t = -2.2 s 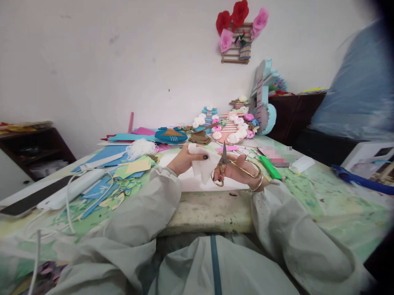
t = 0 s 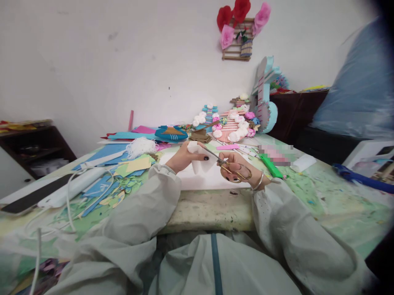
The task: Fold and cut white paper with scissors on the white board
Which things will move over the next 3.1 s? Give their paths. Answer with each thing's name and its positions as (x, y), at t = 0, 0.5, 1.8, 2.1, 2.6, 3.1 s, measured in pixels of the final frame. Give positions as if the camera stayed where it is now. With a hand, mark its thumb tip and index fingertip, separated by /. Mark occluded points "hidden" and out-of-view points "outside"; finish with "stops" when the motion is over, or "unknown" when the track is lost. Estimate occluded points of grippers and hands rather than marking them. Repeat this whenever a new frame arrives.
white tissue paper piece: (203, 162) (205, 165) (204, 164) (204, 165) (206, 169) (207, 170)
left hand: (207, 159)/(205, 151) (200, 151)/(198, 148) (197, 151)/(195, 148) (198, 152)/(197, 149) (203, 156)/(201, 153) (203, 156)/(201, 153)
right hand: (231, 166)/(223, 164) (232, 158)/(224, 161) (230, 159)/(222, 164) (238, 157)/(219, 163) (236, 155)/(220, 165) (230, 161)/(222, 166)

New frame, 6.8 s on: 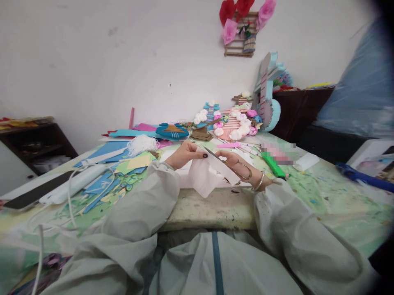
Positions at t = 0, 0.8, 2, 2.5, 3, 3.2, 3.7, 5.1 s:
gold-handled scissors: (224, 162) (224, 162) (224, 164) (231, 147) (246, 157) (248, 156) (246, 160) (253, 163)
white tissue paper piece: (209, 175) (212, 176) (214, 180) (217, 175) (219, 171) (218, 168) (218, 168) (208, 166)
white tissue paper piece: hidden hidden hidden (196, 181) (198, 174) (195, 170) (179, 153) (173, 159)
left hand: (207, 156)/(207, 158) (208, 157)/(208, 158) (212, 161)/(211, 162) (207, 169)/(207, 164) (198, 163)/(198, 154) (196, 158)/(196, 148) (180, 139)/(175, 133) (199, 149)/(200, 140)
right hand: (230, 159)/(214, 159) (232, 156)/(214, 160) (220, 161)/(214, 160) (226, 154)/(228, 147) (246, 158)/(247, 157) (251, 159)/(250, 157) (248, 163)/(247, 162) (221, 161)/(221, 147)

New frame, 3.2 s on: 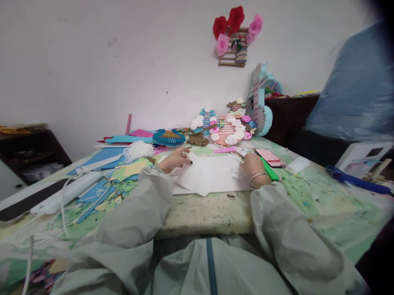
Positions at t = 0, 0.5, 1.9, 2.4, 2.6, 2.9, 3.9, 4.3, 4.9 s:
gold-handled scissors: (243, 161) (241, 164) (247, 167) stops
white tissue paper piece: (215, 175) (215, 175) (204, 172) (211, 170) stops
white tissue paper piece: (192, 175) (176, 159) (170, 165) stops
left hand: (192, 163)/(192, 154) (177, 145)/(172, 140) (195, 155)/(196, 145) (211, 184)/(215, 178) (209, 185)/(212, 180) (208, 182)/(210, 182) (202, 174)/(204, 176) unknown
right hand: (246, 163)/(245, 162) (243, 168)/(242, 166) (217, 166)/(216, 153) (224, 168)/(222, 164) (226, 167)/(224, 164) (222, 177)/(221, 176) (221, 174)/(220, 175) (222, 173)/(222, 174) (221, 173)/(222, 172)

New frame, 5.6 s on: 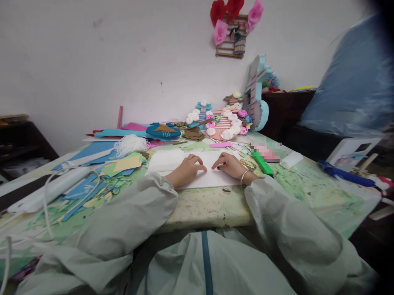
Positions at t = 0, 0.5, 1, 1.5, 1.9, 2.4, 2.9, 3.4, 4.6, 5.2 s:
left hand: (194, 169)/(207, 172) (196, 169)/(207, 171) (197, 169)/(198, 169) (196, 168)/(191, 171) (195, 170)/(190, 170) (195, 169)/(204, 172) (201, 172)/(201, 176) (190, 172)/(190, 174) (207, 184)/(205, 170) (206, 185)/(196, 175)
right hand: (221, 167)/(213, 168) (222, 167)/(209, 168) (217, 168)/(218, 168) (217, 165)/(222, 169) (217, 167)/(222, 169) (215, 166)/(209, 169) (215, 172)/(211, 174) (223, 169)/(219, 172) (210, 175)/(206, 172) (217, 167)/(219, 172)

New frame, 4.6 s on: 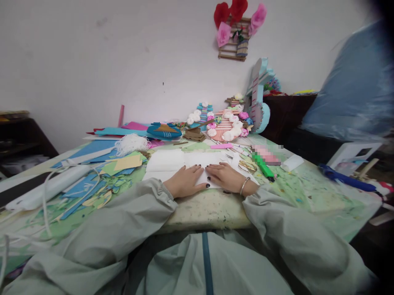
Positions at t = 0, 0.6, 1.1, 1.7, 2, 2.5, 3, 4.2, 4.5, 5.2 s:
left hand: (207, 185)/(205, 171) (207, 186)/(196, 176) (203, 186)/(189, 175) (163, 167)/(165, 160) (165, 166)/(167, 166) (167, 151)/(168, 151) (200, 165)/(201, 165) (193, 167)/(193, 171) (186, 165)/(191, 166) (195, 149)/(195, 146)
right hand: (210, 176)/(206, 173) (218, 168)/(219, 173) (217, 166)/(222, 175) (215, 170)/(214, 172) (216, 170)/(213, 169) (216, 167)/(210, 163) (213, 169)/(206, 163) (219, 166)/(214, 166) (219, 166)/(214, 167) (218, 149)/(214, 147)

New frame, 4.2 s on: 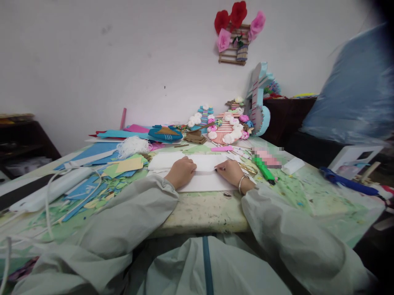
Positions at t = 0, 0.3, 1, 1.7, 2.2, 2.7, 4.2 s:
left hand: (194, 170)/(194, 173) (187, 168)/(192, 169) (196, 151)/(196, 148) (188, 166)/(192, 166) (192, 167)/(196, 170) (198, 169)/(200, 171) (191, 171)/(193, 173)
right hand: (219, 169)/(215, 169) (219, 169)/(215, 170) (219, 152)/(215, 150) (221, 168)/(217, 166) (220, 167)/(214, 168) stops

